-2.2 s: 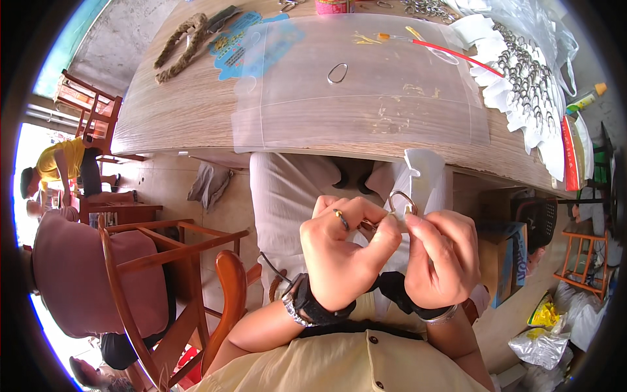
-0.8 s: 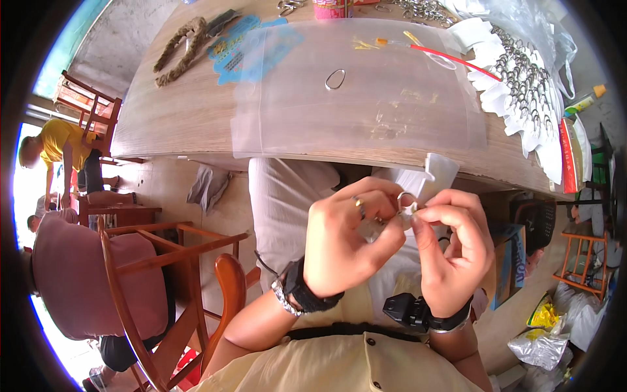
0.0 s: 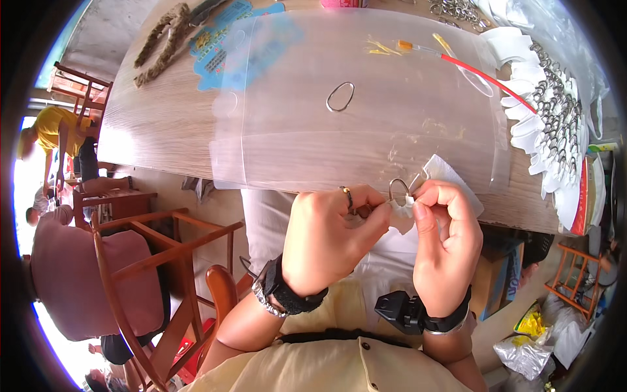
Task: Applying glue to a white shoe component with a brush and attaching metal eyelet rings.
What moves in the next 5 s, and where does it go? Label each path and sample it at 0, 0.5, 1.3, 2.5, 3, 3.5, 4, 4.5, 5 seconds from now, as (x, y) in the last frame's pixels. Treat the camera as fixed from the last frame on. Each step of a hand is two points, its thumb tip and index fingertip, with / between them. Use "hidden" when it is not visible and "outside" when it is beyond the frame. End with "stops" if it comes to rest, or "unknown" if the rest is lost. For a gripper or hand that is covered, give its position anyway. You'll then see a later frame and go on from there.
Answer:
left hand: (383, 209)/(380, 211) (377, 209)/(375, 209) (377, 213)/(374, 217) (380, 222)/(375, 224) (381, 224)/(378, 224) (381, 223)/(378, 223) (382, 222)/(376, 224) (381, 221)/(376, 223) (378, 223)/(382, 219)
right hand: (419, 205)/(424, 205) (418, 204)/(425, 196) (418, 198)/(421, 195) (415, 204)/(416, 190) (417, 202)/(414, 187) (417, 203)/(414, 187) (419, 195)/(418, 184) stops

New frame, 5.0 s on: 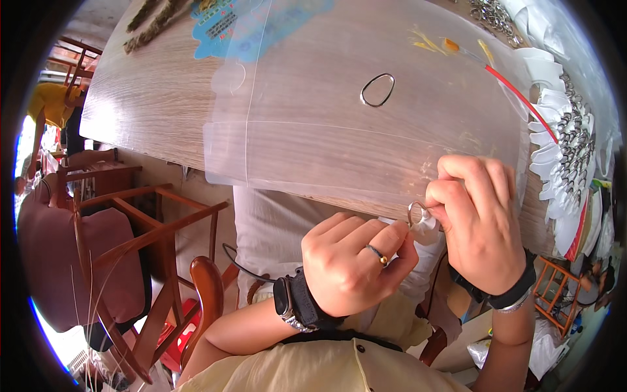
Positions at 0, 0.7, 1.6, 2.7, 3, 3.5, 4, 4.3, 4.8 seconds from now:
white shoe component: (425, 229) (437, 239) (434, 327) (418, 379) (412, 384) (402, 390) (403, 389) (401, 387) (403, 384)
oval metal eyelet ring: (416, 215) (431, 230) (429, 321) (421, 371) (415, 377) (414, 386) (406, 386) (405, 381) (406, 379)
left hand: (391, 235)/(399, 234) (399, 240)/(414, 234) (396, 318)/(412, 329) (384, 371)/(396, 376) (382, 376)/(397, 381) outside/(390, 387) (375, 382)/(387, 385) (375, 374)/(389, 379) (371, 386)/(384, 379)
right hand: (440, 209)/(440, 198) (463, 240)/(461, 228) (453, 327)/(463, 330) (445, 373)/(447, 382) (440, 378)/(442, 384) (435, 383)/(440, 385) (429, 385)/(437, 389) (426, 386)/(435, 388) (426, 382)/(436, 380)

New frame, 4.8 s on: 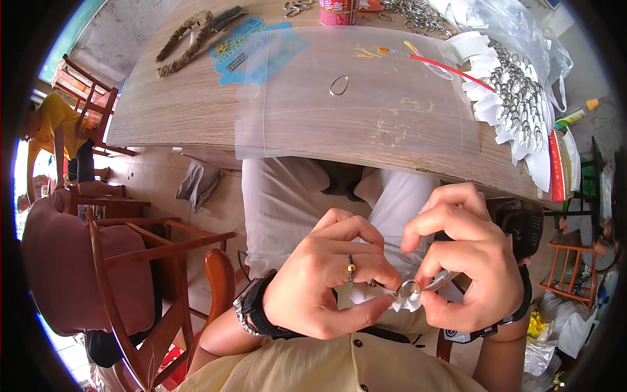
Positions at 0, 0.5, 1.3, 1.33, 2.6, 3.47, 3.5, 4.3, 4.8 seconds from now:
white shoe component: (407, 300) (400, 301) (402, 296) (402, 296) (322, 145) (369, 133) (368, 133) (369, 128) (367, 127)
oval metal eyelet ring: (408, 290) (402, 287) (402, 282) (402, 282) hidden (369, 149) stops
left hand: (374, 307)/(384, 293) (371, 293)/(382, 289) (373, 292)/(382, 285) (373, 292)/(382, 285) (312, 212)/(317, 197) (380, 203)/(392, 179) (375, 188)/(387, 163) (357, 154)/(361, 136) (352, 145)/(350, 136)
right hand: (432, 296)/(438, 285) (424, 295)/(427, 287) (428, 295)/(429, 282) (428, 296)/(430, 282) (422, 229)/(424, 199) (432, 134)/(432, 118) (433, 129)/(433, 113) (385, 147)/(390, 135) (385, 146)/(392, 132)

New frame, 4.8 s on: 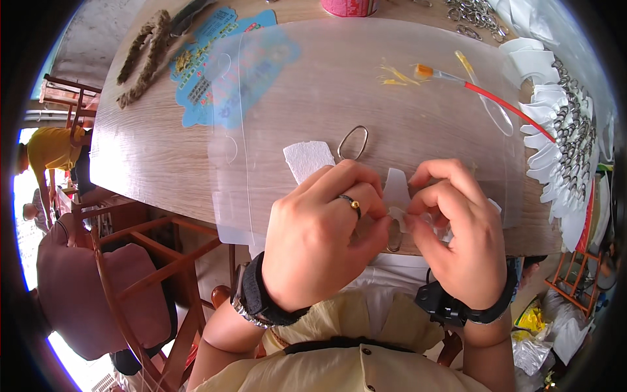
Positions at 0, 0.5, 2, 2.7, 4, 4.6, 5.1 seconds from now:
left hand: (372, 219)/(369, 214) (372, 217)/(366, 216) (370, 223)/(355, 204) (368, 224)/(355, 208) (366, 223)/(373, 207) (360, 256)/(380, 222) (353, 262)/(372, 233)
right hand: (415, 222)/(428, 213) (413, 223)/(428, 214) (412, 235)/(401, 204) (422, 246)/(405, 215) (422, 248)/(418, 232) (420, 245)/(412, 224) (414, 250)/(406, 225)

